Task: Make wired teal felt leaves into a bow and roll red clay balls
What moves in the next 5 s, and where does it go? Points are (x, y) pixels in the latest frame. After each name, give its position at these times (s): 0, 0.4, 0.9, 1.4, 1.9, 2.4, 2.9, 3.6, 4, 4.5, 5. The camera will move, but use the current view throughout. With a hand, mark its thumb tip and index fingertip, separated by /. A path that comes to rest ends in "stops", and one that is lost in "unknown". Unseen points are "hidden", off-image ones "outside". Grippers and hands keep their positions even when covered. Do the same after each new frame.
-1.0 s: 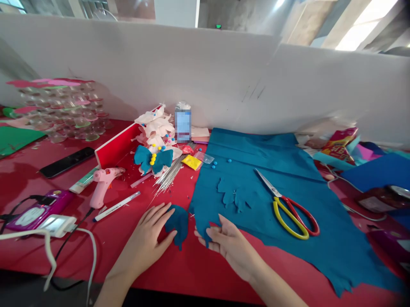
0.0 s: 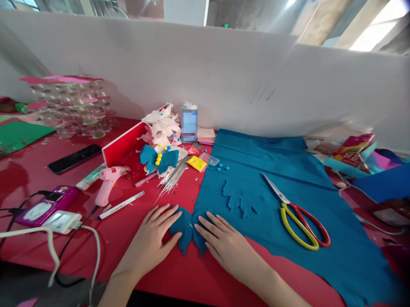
pink hot glue gun: (110, 180) (110, 180) (110, 180) (110, 180) (110, 180) (110, 180) (110, 180) (110, 180) (110, 180) (110, 179) (97, 180)
left hand: (177, 232)/(183, 212) (177, 232)/(183, 212) (177, 232)/(184, 214) (180, 231)/(184, 212) (179, 231)/(184, 211) (180, 233)/(185, 211) (183, 231)/(185, 210) (182, 231)/(187, 210) (183, 232)/(192, 212) (117, 192)/(94, 184) (110, 187)/(92, 181)
right hand: (205, 242)/(193, 228) (205, 241)/(193, 226) (210, 252)/(192, 231) (207, 256)/(194, 230) (209, 257)/(193, 234) (212, 256)/(195, 235) (212, 255)/(194, 234) (214, 258)/(194, 236) (213, 258)/(194, 234) (215, 259)/(195, 236) (215, 260)/(196, 237)

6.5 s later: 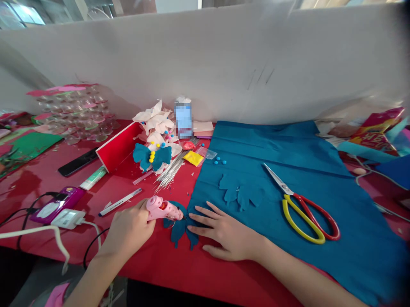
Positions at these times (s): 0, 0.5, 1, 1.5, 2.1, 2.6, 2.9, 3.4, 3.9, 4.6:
left hand: (146, 213)/(151, 206) (148, 210)/(150, 207) (144, 217)/(145, 212) (144, 214)/(147, 209) (141, 216)/(144, 210) (140, 214)/(146, 207) (139, 213)/(145, 206) (139, 218)/(143, 212) (139, 216)/(143, 211) (136, 220)/(140, 214)

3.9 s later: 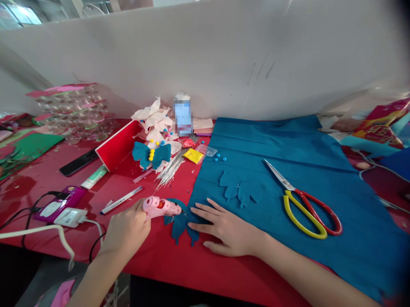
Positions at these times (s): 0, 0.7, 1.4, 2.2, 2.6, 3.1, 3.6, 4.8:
pink hot glue gun: (158, 208) (156, 212) (155, 212) (156, 211) (157, 211) (158, 209) (154, 211) (105, 186)
left hand: (140, 214)/(144, 209) (137, 218)/(141, 212) (136, 217)/(141, 212) (136, 218)/(141, 213) (137, 218)/(142, 215) (139, 215)/(144, 210) (150, 212)/(144, 212) (110, 196)/(103, 203)

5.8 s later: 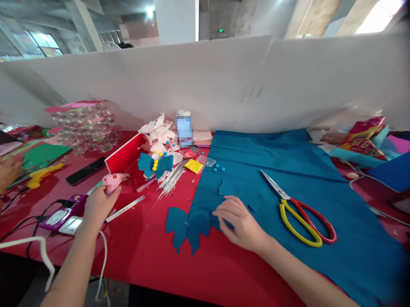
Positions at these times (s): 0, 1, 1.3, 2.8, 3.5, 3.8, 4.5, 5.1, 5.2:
teal felt butterfly bow: (188, 228) (188, 228) (188, 228) (184, 225) (187, 214) (202, 197) (208, 189) stops
teal felt butterfly bow: (236, 194) (232, 193) (211, 210) (216, 199) (216, 199) (216, 199) (235, 191) (234, 203) (223, 211)
left hand: (119, 188)/(112, 190) (178, 183)/(181, 184) (173, 206)/(174, 205) (174, 201)/(174, 204) (177, 193)/(178, 191) (192, 180)/(192, 179) (192, 185)/(197, 182) (200, 190)/(204, 191) (203, 192)/(213, 198)
right hand: (222, 216)/(214, 215) (245, 187)/(248, 179) (219, 211)/(216, 201) (199, 214)/(202, 212) (201, 202)/(207, 200) (213, 189)/(219, 187) (236, 194)/(238, 181) (257, 204)/(261, 203) (253, 211)/(254, 212)

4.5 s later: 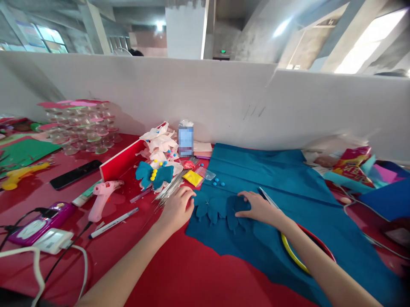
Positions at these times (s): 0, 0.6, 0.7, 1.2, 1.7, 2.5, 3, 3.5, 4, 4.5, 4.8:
teal felt butterfly bow: (241, 213) (250, 234) (242, 244) (212, 240) (213, 228) (219, 249) (212, 252) (197, 271) (182, 281) (179, 285) (178, 281)
pink hot glue gun: (103, 194) (103, 194) (103, 194) (103, 194) (103, 194) (103, 194) (103, 194) (103, 194) (103, 193) (74, 201) (131, 250)
left hand: (192, 200)/(197, 197) (201, 208)/(204, 208) (205, 211)/(214, 217) (207, 222)/(207, 214) (205, 221)/(206, 218) (207, 234)/(204, 236) (204, 222)/(207, 201) (178, 209)/(179, 200) (103, 203)/(88, 198) (89, 214)/(79, 215) (121, 261)/(112, 265)
right hand: (236, 213)/(238, 198) (262, 229)/(266, 228) (258, 237)/(259, 238) (226, 206)/(222, 200) (220, 226)/(214, 222) (231, 247)/(219, 242) (221, 252)/(215, 249) (211, 269)/(200, 259) (191, 305)/(184, 264) (193, 299)/(181, 276) (197, 295)/(185, 285)

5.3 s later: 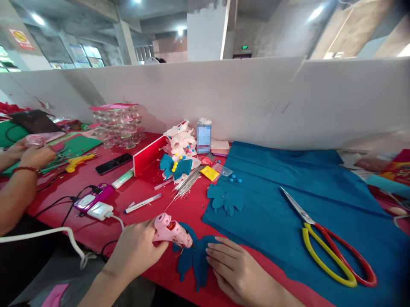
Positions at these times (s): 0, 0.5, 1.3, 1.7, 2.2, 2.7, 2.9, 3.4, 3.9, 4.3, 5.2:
left hand: (160, 234)/(161, 225) (157, 235)/(160, 233) (155, 234)/(160, 230) (154, 234)/(159, 230) (154, 230)/(159, 228) (152, 229)/(155, 230) (152, 229)/(156, 230) (150, 234)/(156, 231) (147, 236)/(155, 231) (149, 235)/(157, 228) (151, 233)/(158, 230)

